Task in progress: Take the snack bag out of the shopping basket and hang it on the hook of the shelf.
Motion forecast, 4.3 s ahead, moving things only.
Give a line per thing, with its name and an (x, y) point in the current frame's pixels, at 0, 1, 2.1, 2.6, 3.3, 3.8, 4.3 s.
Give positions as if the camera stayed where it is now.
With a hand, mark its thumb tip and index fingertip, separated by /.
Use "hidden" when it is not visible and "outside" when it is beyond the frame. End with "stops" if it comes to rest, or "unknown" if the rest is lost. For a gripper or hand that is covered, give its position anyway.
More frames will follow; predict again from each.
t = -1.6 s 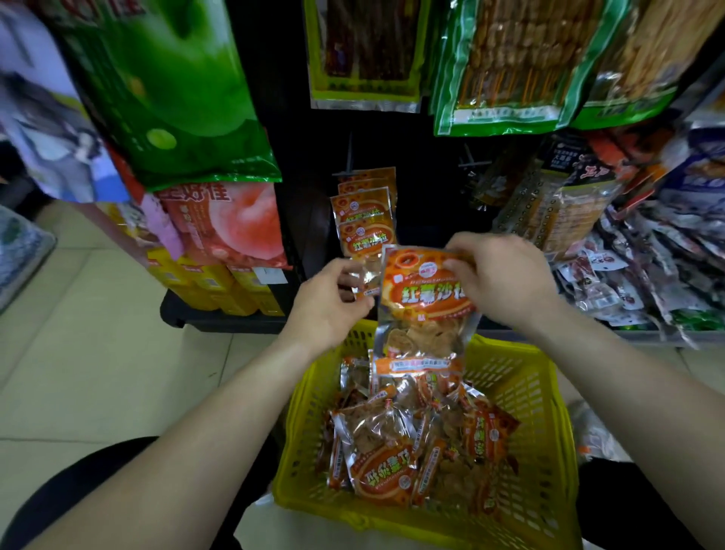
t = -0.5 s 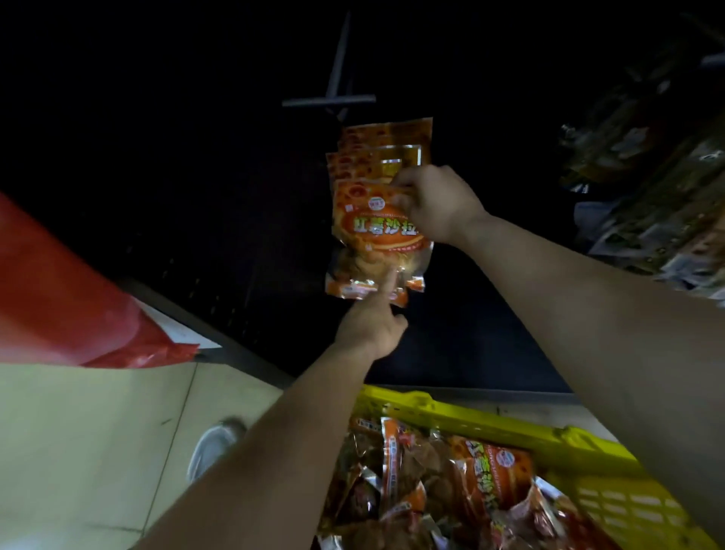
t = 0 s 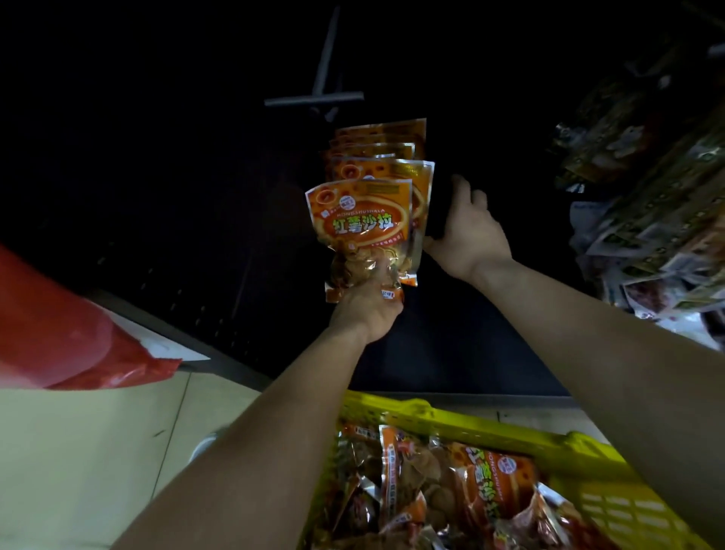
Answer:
orange snack bag: (365, 238) (363, 266) stops
left hand: (398, 299)/(384, 251) (387, 448)/(381, 400) (375, 531)/(360, 497) outside/(383, 513) outside/(366, 499) outside/(462, 533) outside
right hand: (421, 234)/(457, 174) (535, 445)/(539, 382) (576, 515)/(594, 522) (421, 548)/(419, 504) outside/(480, 522) outside unknown

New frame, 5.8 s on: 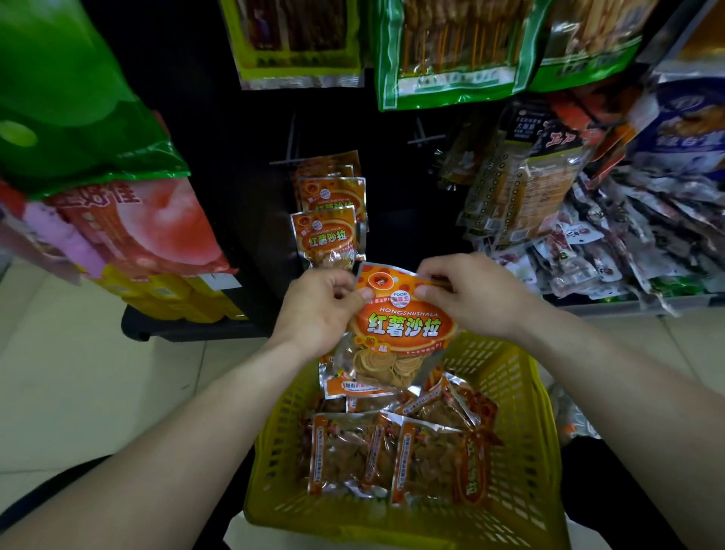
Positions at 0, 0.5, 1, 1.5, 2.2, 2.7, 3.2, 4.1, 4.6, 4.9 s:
orange snack bags: (391, 331) (361, 241) (315, 267) (317, 249) (321, 252) stops
pair of orange snack bags: (438, 463) (438, 463) (438, 463) (438, 463) (438, 463) (438, 463) (438, 463) (418, 465) (397, 456) (392, 441)
left hand: (372, 288)/(367, 299) (306, 306)/(306, 294) (327, 291)/(332, 293) (337, 288)/(335, 268) (343, 283)/(339, 260) (334, 318)/(337, 296) (361, 423)/(361, 390) (397, 433)/(390, 415) (356, 429)/(351, 428) (383, 435)/(375, 395)
right hand: (410, 287)/(419, 294) (377, 203)/(379, 205) (317, 242)/(317, 237) (317, 233)/(317, 219) (375, 271)/(382, 252) (409, 314)/(414, 295) (442, 446)/(441, 418) (430, 451)/(423, 421) (430, 447)/(430, 417) (420, 419)/(421, 396)

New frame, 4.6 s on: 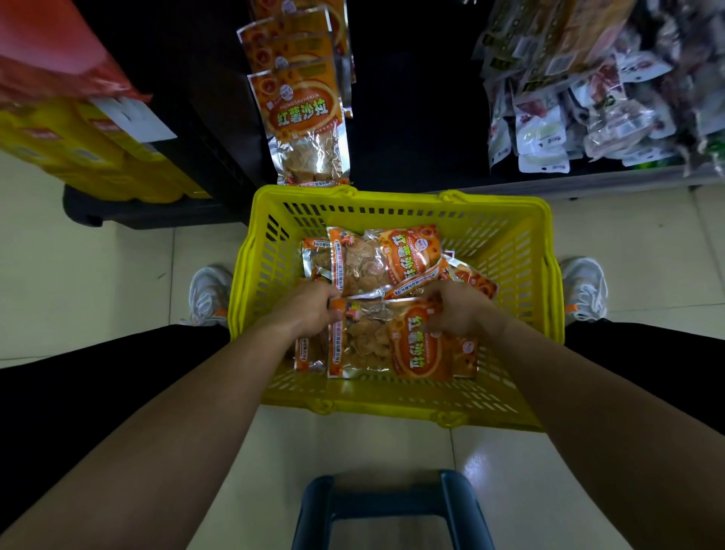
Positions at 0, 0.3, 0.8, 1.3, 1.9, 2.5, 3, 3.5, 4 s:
pair of orange snack bags: (387, 338) (383, 324) (360, 309) (357, 235) (389, 158) (391, 150) (388, 144) (387, 148) (375, 156)
left hand: (343, 313)/(337, 312) (372, 318)/(364, 279) (363, 280)/(353, 262) (321, 178)/(332, 161) (324, 41)/(345, 50) (335, 95)/(326, 57) (326, 64)/(323, 63) (324, 58)/(324, 63) (353, 88)/(339, 98)
right hand: (422, 329)/(423, 300) (413, 301)/(415, 278) (408, 290)/(408, 298) (441, 181)/(458, 186) (497, 28)/(497, 56) (474, 67)/(490, 42) (488, 33)/(480, 46) (489, 35)/(480, 68) (427, 97)/(444, 102)

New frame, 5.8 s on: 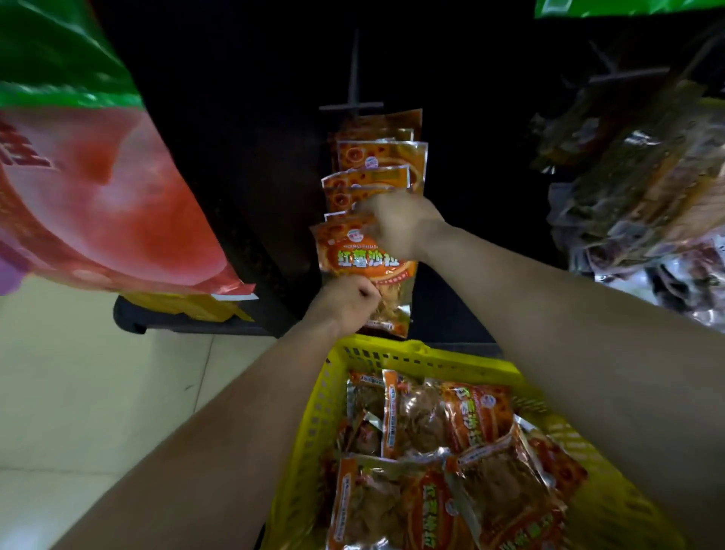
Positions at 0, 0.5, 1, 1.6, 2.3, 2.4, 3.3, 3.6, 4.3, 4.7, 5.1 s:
pair of orange snack bags: (506, 497) (506, 497) (506, 497) (506, 497) (506, 497) (496, 508) (450, 507) (431, 489) (424, 477) (426, 484) (466, 474)
left hand: (376, 294)/(379, 304) (393, 303)/(392, 320) (393, 296)/(398, 298) (387, 312)/(387, 306) (411, 468)/(403, 430) (406, 473)/(399, 445) (409, 448)/(407, 458) (401, 470)/(391, 463) (429, 457)/(411, 443) (417, 450)/(418, 449) (445, 451)/(438, 441)
right hand: (366, 225)/(356, 212) (369, 235)/(362, 223) (368, 229)/(370, 222) (425, 266)/(432, 219) (501, 490)/(528, 448) (503, 489)/(530, 452) (460, 486)/(452, 458) (453, 480)/(470, 425) (453, 459)/(475, 452) (459, 451)/(456, 434) (519, 473)/(543, 472)

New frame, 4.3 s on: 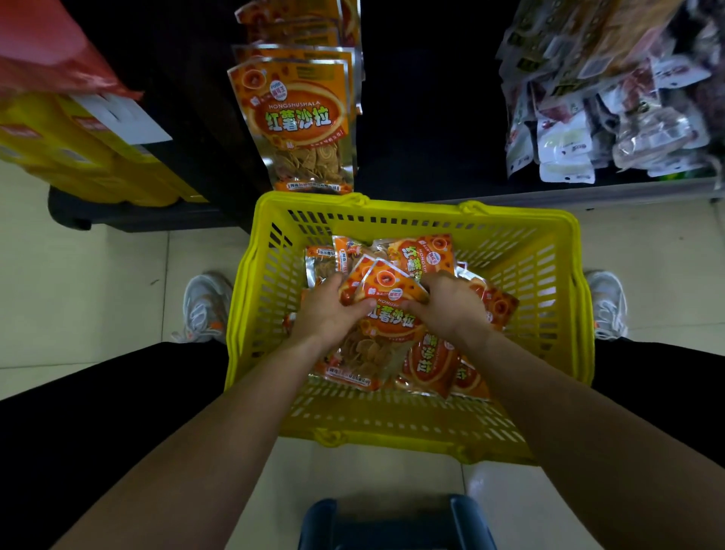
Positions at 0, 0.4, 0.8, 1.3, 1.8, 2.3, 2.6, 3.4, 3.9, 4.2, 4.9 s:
pair of orange snack bags: (377, 323) (378, 327) (391, 286) (478, 224) (491, 120) (492, 143) (478, 145) (496, 152) (475, 151) (472, 159) (460, 185)
left hand: (375, 299)/(360, 291) (364, 294)/(365, 293) (360, 248)/(357, 246) (371, 65)/(392, 31) outside outside outside (426, 147)/(409, 142) (381, 57)/(372, 108) (384, 60)/(401, 122) (389, 153)/(374, 169)
right hand: (398, 300)/(418, 294) (401, 290)/(399, 277) (423, 254)/(440, 246) outside outside outside outside (561, 45)/(594, 42) (523, 77)/(562, 49) (533, 35)/(538, 41) (524, 63)/(543, 35)

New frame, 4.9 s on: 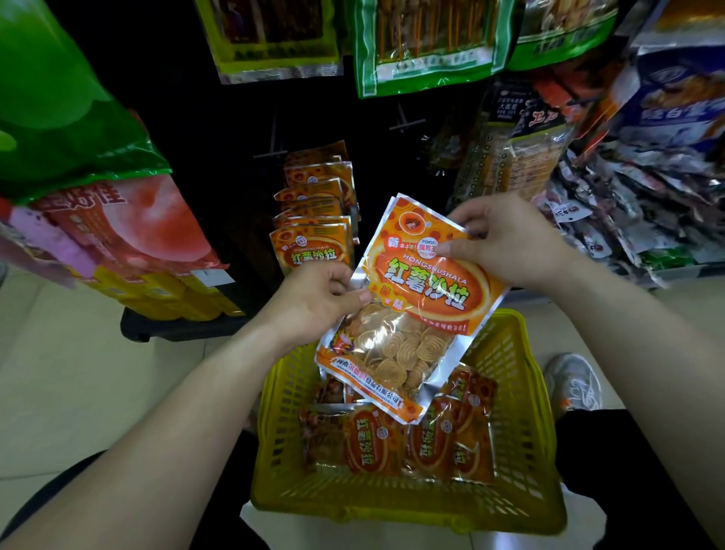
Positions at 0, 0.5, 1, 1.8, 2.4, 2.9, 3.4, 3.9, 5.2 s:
pair of orange snack bags: (410, 308) (402, 312) (367, 242) (312, 250) (316, 271) (316, 275) stops
orange snack bag: (390, 374) (390, 374) (390, 374) (390, 374) (390, 374) (390, 374) (390, 374) (390, 374) (357, 355)
yellow shopping basket: (408, 420) (408, 420) (408, 420) (407, 403) stops
left hand: (369, 292)/(361, 301) (364, 294)/(350, 301) (280, 300)/(275, 296) (288, 315)/(291, 317) (324, 304)/(330, 302) (325, 301)/(327, 310) (330, 303)/(331, 302) (329, 338)/(331, 329) (340, 349)/(337, 343)
right hand: (432, 248)/(439, 236) (425, 258)/(433, 250) (378, 226)/(371, 213) (317, 222)/(307, 208) (313, 248)/(302, 229) (313, 254)/(301, 240) (313, 268)/(312, 235) (387, 291)/(391, 265) (414, 343)/(427, 322)

